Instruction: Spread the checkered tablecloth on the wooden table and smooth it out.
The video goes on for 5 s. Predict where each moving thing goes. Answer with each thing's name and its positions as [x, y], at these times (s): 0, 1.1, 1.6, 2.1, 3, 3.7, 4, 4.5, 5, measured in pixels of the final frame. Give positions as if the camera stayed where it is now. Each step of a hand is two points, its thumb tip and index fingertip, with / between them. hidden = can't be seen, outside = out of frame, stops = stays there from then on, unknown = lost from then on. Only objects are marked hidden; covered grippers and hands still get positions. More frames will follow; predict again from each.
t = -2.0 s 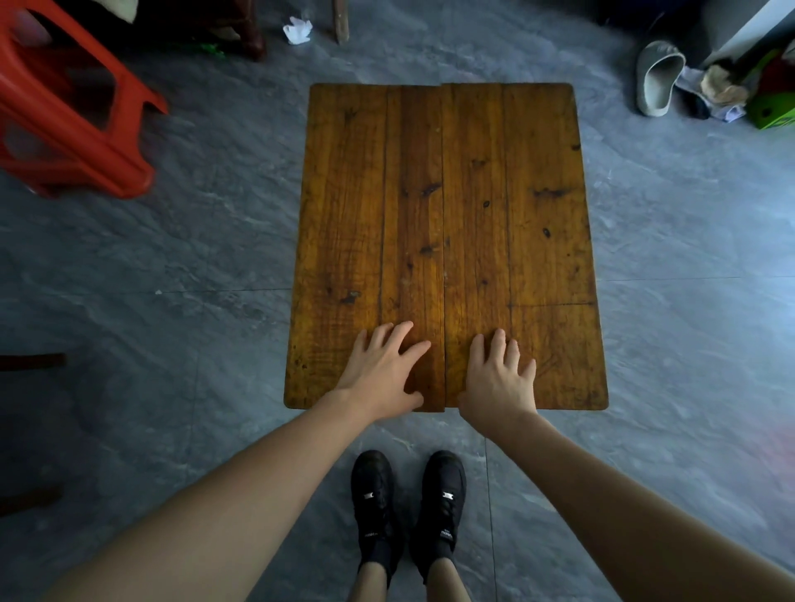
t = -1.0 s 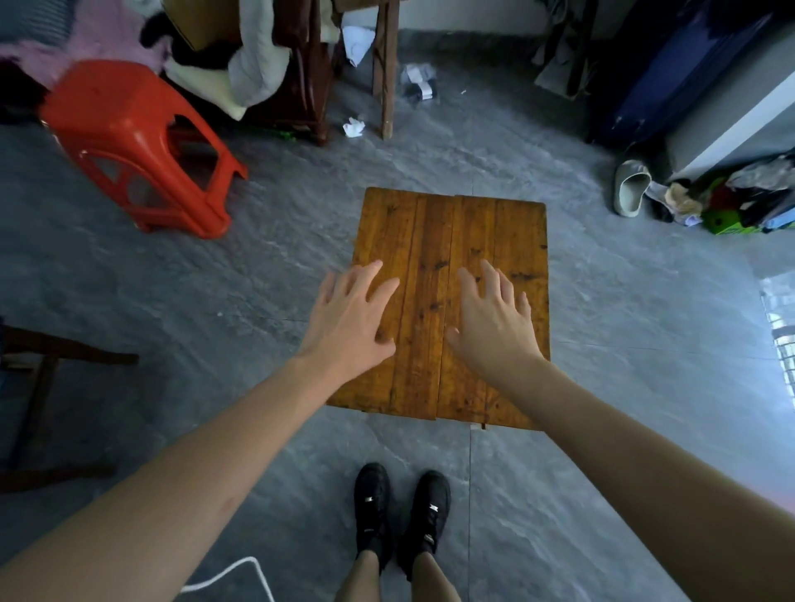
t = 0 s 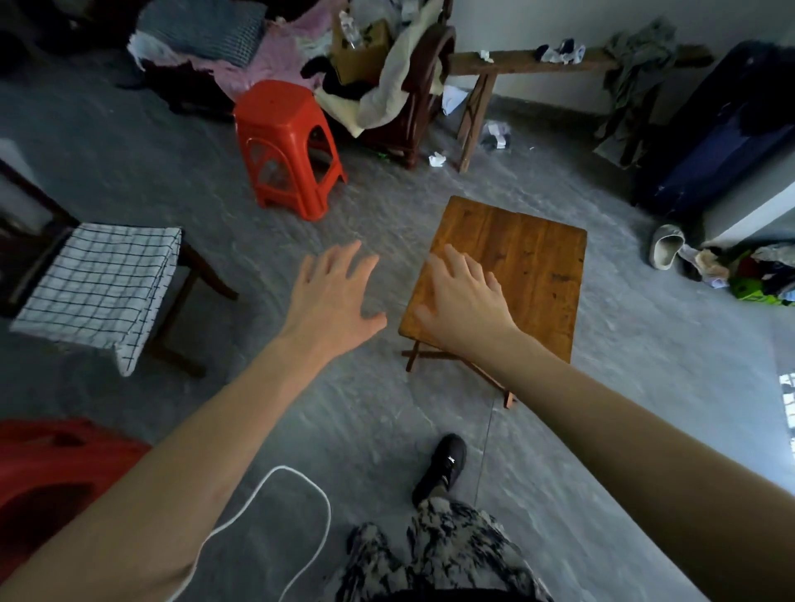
white checkered tablecloth: [102, 288] [102, 288] [102, 288] [102, 288] [102, 288] [105, 284] [102, 287] [103, 307] [202, 276]
left hand: [384, 311]/[373, 248] [77, 375]/[42, 333] [44, 353]/[19, 326] [59, 331]/[47, 310] [122, 345]/[102, 315] [102, 329]/[109, 320] [109, 306]/[124, 293] [85, 259]/[85, 239] [156, 199]/[165, 198]
right hand: [414, 302]/[431, 252] [94, 326]/[107, 286] [77, 291]/[87, 266] [82, 285]/[83, 260] [134, 322]/[129, 303] [136, 325]/[123, 303] [139, 312]/[128, 292] [135, 263]/[140, 267] [218, 252]/[227, 271]

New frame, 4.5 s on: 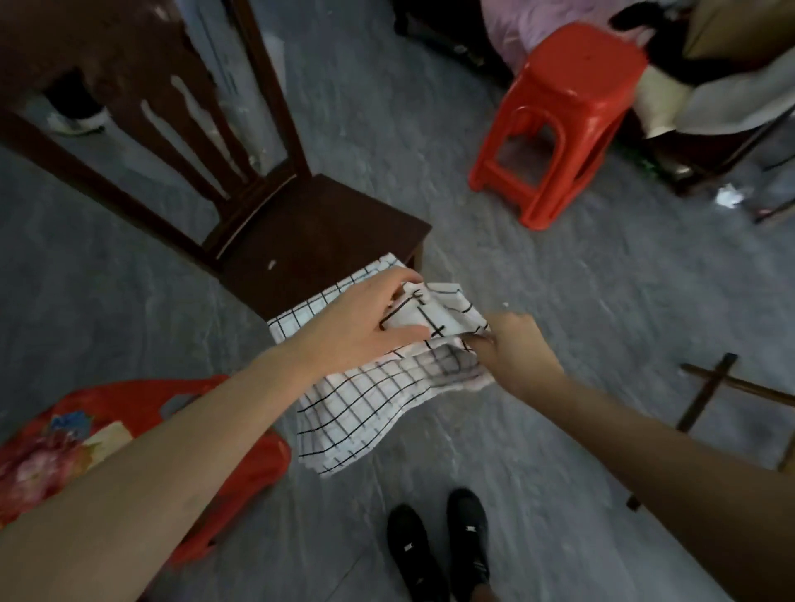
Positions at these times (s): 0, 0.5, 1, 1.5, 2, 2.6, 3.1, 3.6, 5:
white checkered tablecloth: [379, 370] [701, 509] outside hidden hidden outside outside outside outside
left hand: [426, 332]/[423, 283] [774, 360]/[794, 364] unknown
right hand: [466, 335]/[470, 343] outside unknown

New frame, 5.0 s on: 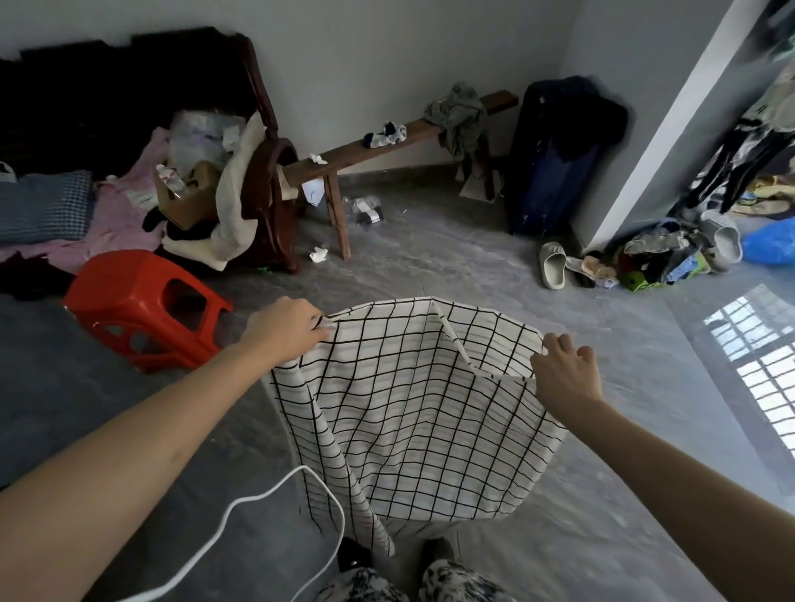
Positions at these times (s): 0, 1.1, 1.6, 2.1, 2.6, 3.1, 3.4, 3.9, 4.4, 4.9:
white checkered tablecloth: [410, 416] [383, 405] [363, 394] [356, 401] [335, 401] [309, 379] [325, 367] [339, 351] [334, 335] [337, 331]
left hand: [331, 329]/[313, 331] [237, 312]/[236, 311] [296, 319]/[271, 326] [342, 326]/[331, 334] [315, 308]/[314, 309] [295, 246]/[297, 246] [284, 240]/[289, 235] [243, 251]/[247, 253] [318, 243]/[322, 246] [349, 246]/[351, 255]
right hand: [545, 377]/[539, 368] [556, 346]/[555, 336] [434, 352]/[431, 334] [305, 343]/[330, 331] [345, 324]/[352, 334] [373, 260]/[378, 272] [407, 237]/[407, 247] [486, 240]/[486, 248] [394, 237]/[385, 234] [335, 260]/[326, 249]

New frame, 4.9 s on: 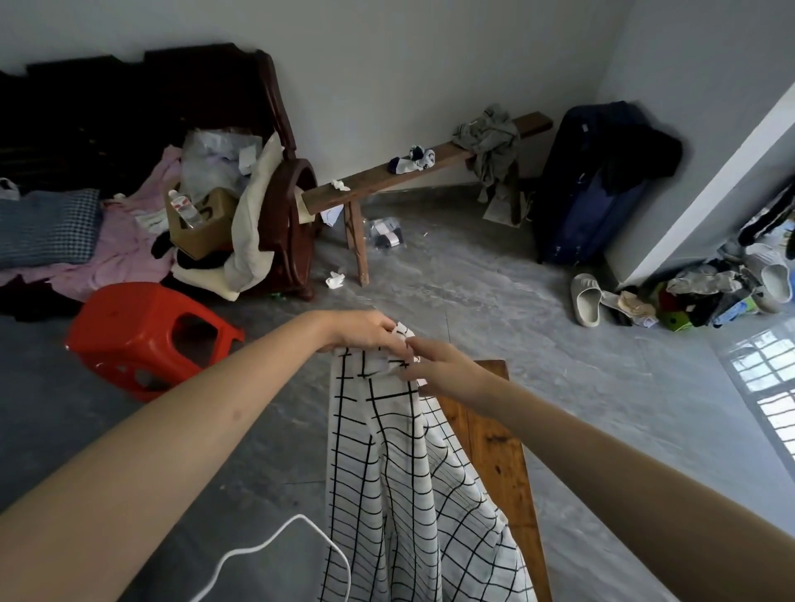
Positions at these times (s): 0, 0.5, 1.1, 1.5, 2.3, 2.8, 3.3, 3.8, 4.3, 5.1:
white checkered tablecloth: [410, 484] [398, 501] [343, 561] [299, 590] [432, 405] [434, 408] [432, 413] [425, 454] [422, 492] [414, 530]
left hand: [416, 355]/[412, 355] [350, 361]/[382, 378] [158, 436]/[190, 470] [123, 459]/[145, 481] [300, 330]/[306, 319] [404, 379]/[403, 358] [402, 463]/[414, 440] [341, 464]/[331, 457] [371, 557]/[368, 546] [362, 585]/[375, 597]
right hand: [399, 373]/[385, 355] [398, 405]/[400, 390] [507, 537]/[487, 485] [580, 510]/[573, 498] [581, 332]/[573, 333] [472, 374]/[471, 343] [436, 432]/[452, 402] [439, 490]/[448, 459] [393, 586]/[396, 582] outside

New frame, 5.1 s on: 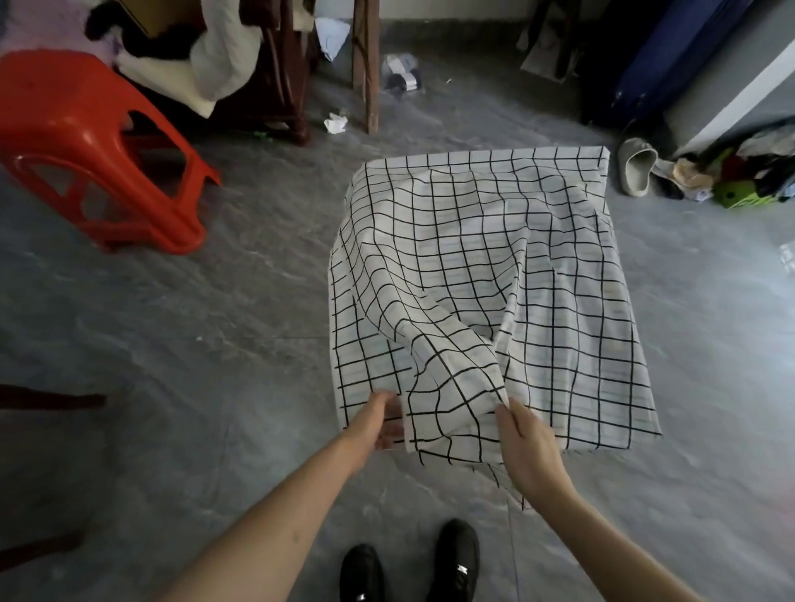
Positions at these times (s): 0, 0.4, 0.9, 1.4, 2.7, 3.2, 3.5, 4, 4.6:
white checkered tablecloth: [487, 310] [489, 314] [487, 311] [490, 313] [470, 312] [473, 307] [488, 313] [496, 317] [470, 310]
left hand: [397, 393]/[413, 409] [465, 382]/[459, 382] [430, 360]/[437, 357] [415, 372]/[426, 382] [406, 476]/[428, 438] [404, 463]/[431, 456] [405, 469]/[427, 472] [403, 462]/[417, 410] [371, 432]/[384, 387]
right hand: [502, 406]/[507, 436] [499, 405]/[507, 393] [510, 379]/[505, 400] [493, 389]/[496, 413] [552, 455]/[562, 423] [616, 437]/[611, 429] [665, 444]/[657, 436] [594, 459]/[578, 416] [490, 461]/[479, 411]

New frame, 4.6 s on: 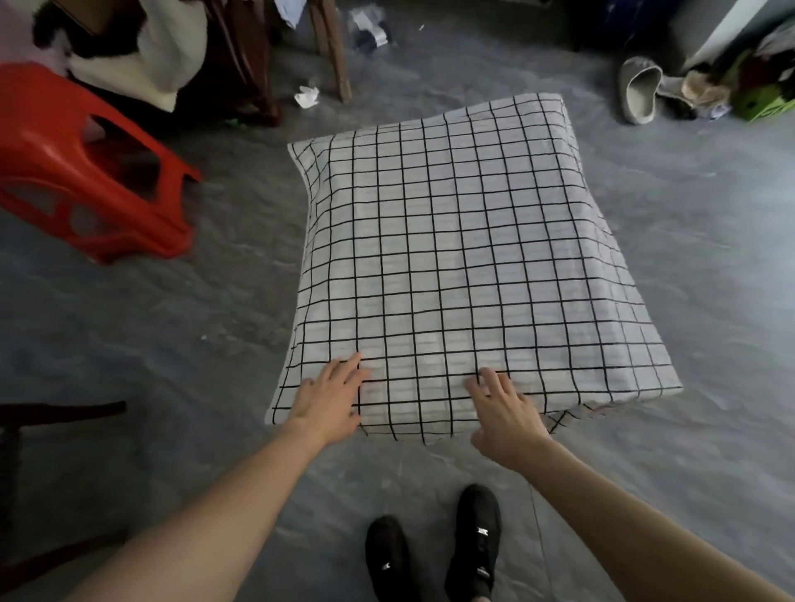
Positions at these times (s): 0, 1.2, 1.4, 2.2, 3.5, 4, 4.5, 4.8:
white checkered tablecloth: [453, 273] [453, 273] [453, 273] [453, 273] [419, 256] [421, 232] [408, 218] [408, 232]
left hand: [357, 411]/[367, 365] [56, 284]/[97, 275] [138, 251]/[138, 234] [290, 182]/[285, 195] [317, 136]/[324, 147] [296, 90]/[302, 87] [262, 74]/[259, 71] [277, 98]/[281, 93]
right hand: [480, 427]/[466, 378] [293, 349]/[324, 313] [307, 331]/[344, 306] [338, 316]/[370, 328] [282, 263]/[346, 258] [329, 311]/[342, 304] [316, 262]/[327, 254] [300, 255]/[306, 249]

